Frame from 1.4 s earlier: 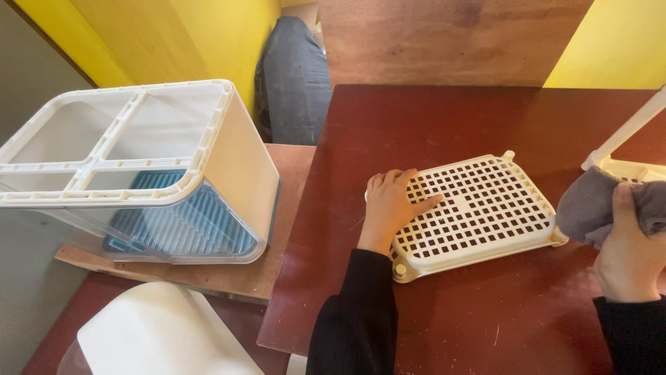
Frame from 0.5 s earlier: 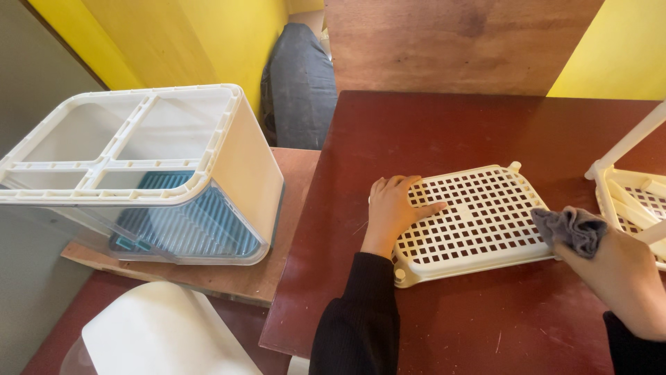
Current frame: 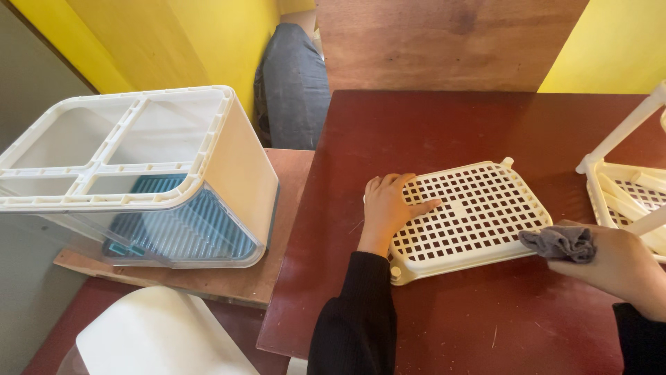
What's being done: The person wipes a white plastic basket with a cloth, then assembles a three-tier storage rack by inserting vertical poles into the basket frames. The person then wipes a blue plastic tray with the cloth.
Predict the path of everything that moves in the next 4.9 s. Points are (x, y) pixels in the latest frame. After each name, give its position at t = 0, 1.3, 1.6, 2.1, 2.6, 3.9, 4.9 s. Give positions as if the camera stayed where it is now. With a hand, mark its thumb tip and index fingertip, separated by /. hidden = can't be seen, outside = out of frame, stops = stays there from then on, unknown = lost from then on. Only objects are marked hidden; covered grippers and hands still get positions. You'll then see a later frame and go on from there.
white plastic lattice basket: (464, 217) (467, 206) (467, 204) (461, 172) (499, 189) (482, 183) (441, 182)
gray cloth: (560, 244) (496, 268) (471, 285) (531, 233) (515, 234) (492, 254) (480, 215)
left hand: (440, 205)/(411, 178) (435, 197)/(402, 172) (433, 193)/(401, 170) (420, 190)/(409, 171) (465, 211)/(468, 188) (436, 197)/(453, 187) (406, 192)/(420, 176)
right hand: (550, 262)/(553, 231) (488, 284)/(471, 262) (456, 303)/(444, 285) (530, 236)/(540, 219) (518, 247)/(510, 219) (495, 273)/(469, 251) (475, 216)/(468, 205)

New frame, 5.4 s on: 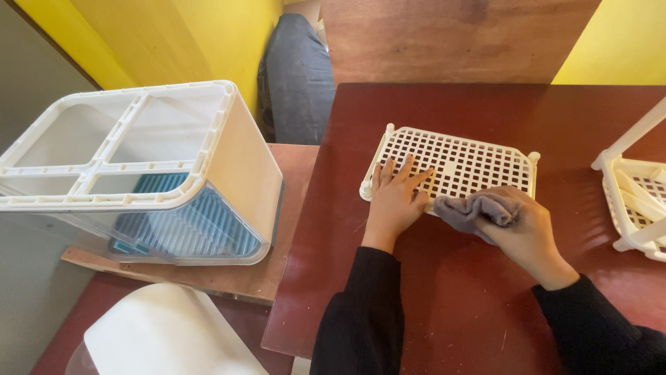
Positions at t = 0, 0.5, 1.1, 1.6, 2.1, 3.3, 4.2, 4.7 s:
gray cloth: (477, 211) (502, 197) (502, 195) (498, 205) (475, 217) (494, 233) (591, 227) (534, 235)
left hand: (421, 190)/(431, 170) (468, 219)/(465, 198) (470, 222)/(462, 212) (463, 215)/(464, 209) (458, 212)/(460, 197) (458, 214)/(460, 187) (461, 214)/(461, 184) (463, 213)/(462, 183)
right hand: (474, 218)/(478, 198) (501, 197)/(500, 187) (480, 215)/(500, 182) (482, 217)/(492, 205) (475, 230)/(480, 206) (510, 246)/(499, 219) (563, 227)/(580, 214) (533, 246)/(552, 214)

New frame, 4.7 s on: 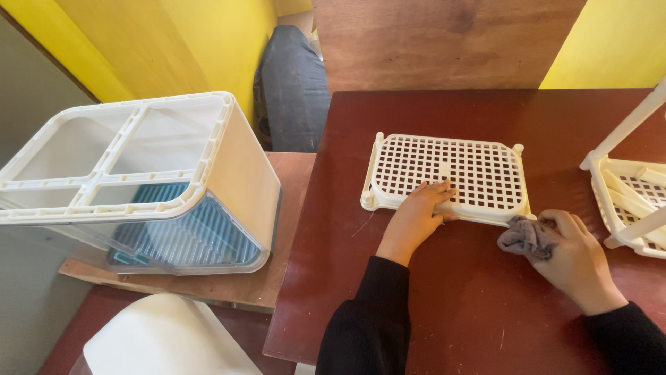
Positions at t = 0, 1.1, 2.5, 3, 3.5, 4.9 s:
white plastic lattice basket: (446, 178) (466, 200) (469, 197) (466, 197) (470, 198) (457, 180)
gray cloth: (527, 239) (497, 180) (469, 207) (510, 190) (522, 186) (510, 219)
left hand: (457, 218)/(455, 189) (461, 203)/(450, 178) (440, 197)/(430, 175) (442, 198)/(432, 175) (452, 192)/(439, 169) (454, 202)/(459, 189)
right hand: (526, 250)/(543, 218) (505, 192)/(504, 166) (475, 224)/(463, 195) (514, 206)/(512, 184) (519, 196)/(524, 182) (500, 217)/(501, 210)

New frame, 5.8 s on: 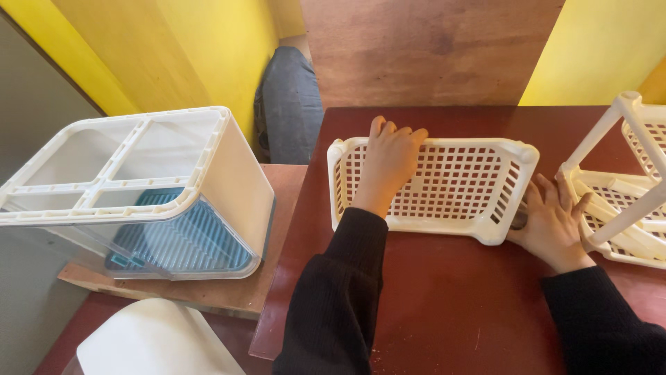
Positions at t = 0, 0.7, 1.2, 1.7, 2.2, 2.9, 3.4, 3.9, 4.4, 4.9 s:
white plastic lattice basket: (429, 190) (407, 207) (403, 204) (405, 190) (415, 179) stops
gray cloth: (522, 215) (541, 212) (511, 210) (502, 174) (503, 169) stops
white tiered storage rack: (622, 182) (622, 182) (622, 182) (622, 182) (643, 181) (637, 224) (659, 227) (661, 227) (665, 228) outside
white plastic pole: hidden hidden hidden hidden hidden hidden (630, 281) (649, 271) outside outside
left hand: (411, 142)/(420, 139) (399, 177)/(403, 148) (405, 247)/(430, 242) (398, 230)/(421, 221) (425, 216)/(441, 207) (497, 285)/(514, 253) (487, 276)/(519, 256) (521, 278)/(526, 233) (534, 275)/(529, 234) (529, 270)/(524, 230)
right hand: (497, 229)/(526, 181) (481, 218)/(484, 215) (495, 224)/(503, 193) (500, 182)/(522, 160) (594, 251)/(614, 238) (563, 293)/(567, 265) (624, 301)/(625, 254) (642, 284)/(638, 251) outside outside

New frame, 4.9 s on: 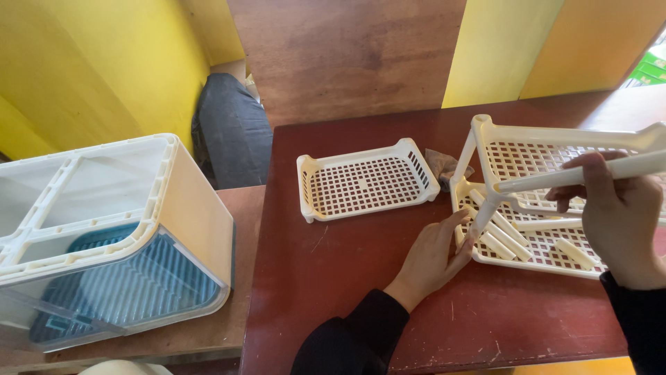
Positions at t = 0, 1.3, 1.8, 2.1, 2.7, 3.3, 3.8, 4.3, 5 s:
white tiered storage rack: (564, 196) (560, 192) (564, 195) (568, 197) (580, 210) (572, 211) (574, 212) (575, 214) (575, 206)
white plastic pole: (588, 174) (531, 135) (532, 138) (538, 139) (528, 130) (529, 136) (528, 141) (530, 145) (533, 150)
left hand: (473, 245)/(464, 212) (503, 189)/(505, 157) (504, 195)/(507, 169) (504, 184)/(505, 156) (526, 157)/(514, 136) (516, 159)/(527, 142) (524, 163)/(530, 148) (542, 174)/(535, 145) (555, 161)/(536, 177)
right hand: (596, 156)/(572, 173) (515, 176)/(510, 160) (518, 173)/(513, 150) (517, 174)/(516, 154) (521, 180)/(522, 152) (510, 186)/(508, 165) (515, 190)/(509, 169) (509, 199)/(505, 177) (502, 239)/(499, 204)

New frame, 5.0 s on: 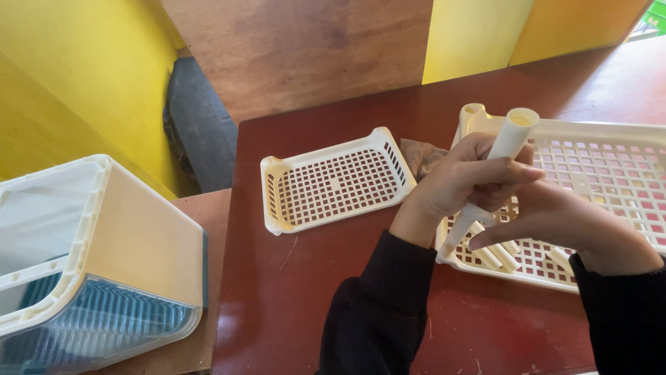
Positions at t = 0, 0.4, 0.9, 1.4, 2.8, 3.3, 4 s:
white tiered storage rack: (562, 195) (552, 190) (590, 195) (597, 190) (545, 198) (538, 199) (531, 200)
white plastic pole: (503, 154) (505, 157) (494, 157) (476, 144) (445, 62) (449, 53) (451, 49)
white plastic pole: hidden hidden hidden (510, 231) outside outside outside
left hand: (528, 167)/(508, 185) (529, 158)/(523, 172) (516, 165)/(507, 181) (502, 145)/(489, 161) (488, 170)/(492, 187) (460, 148)/(463, 177) (598, 178)/(579, 179)
right hand: (478, 246)/(476, 205) (477, 237)/(469, 178) (496, 230)/(535, 191) (490, 231)/(496, 219) outside outside outside

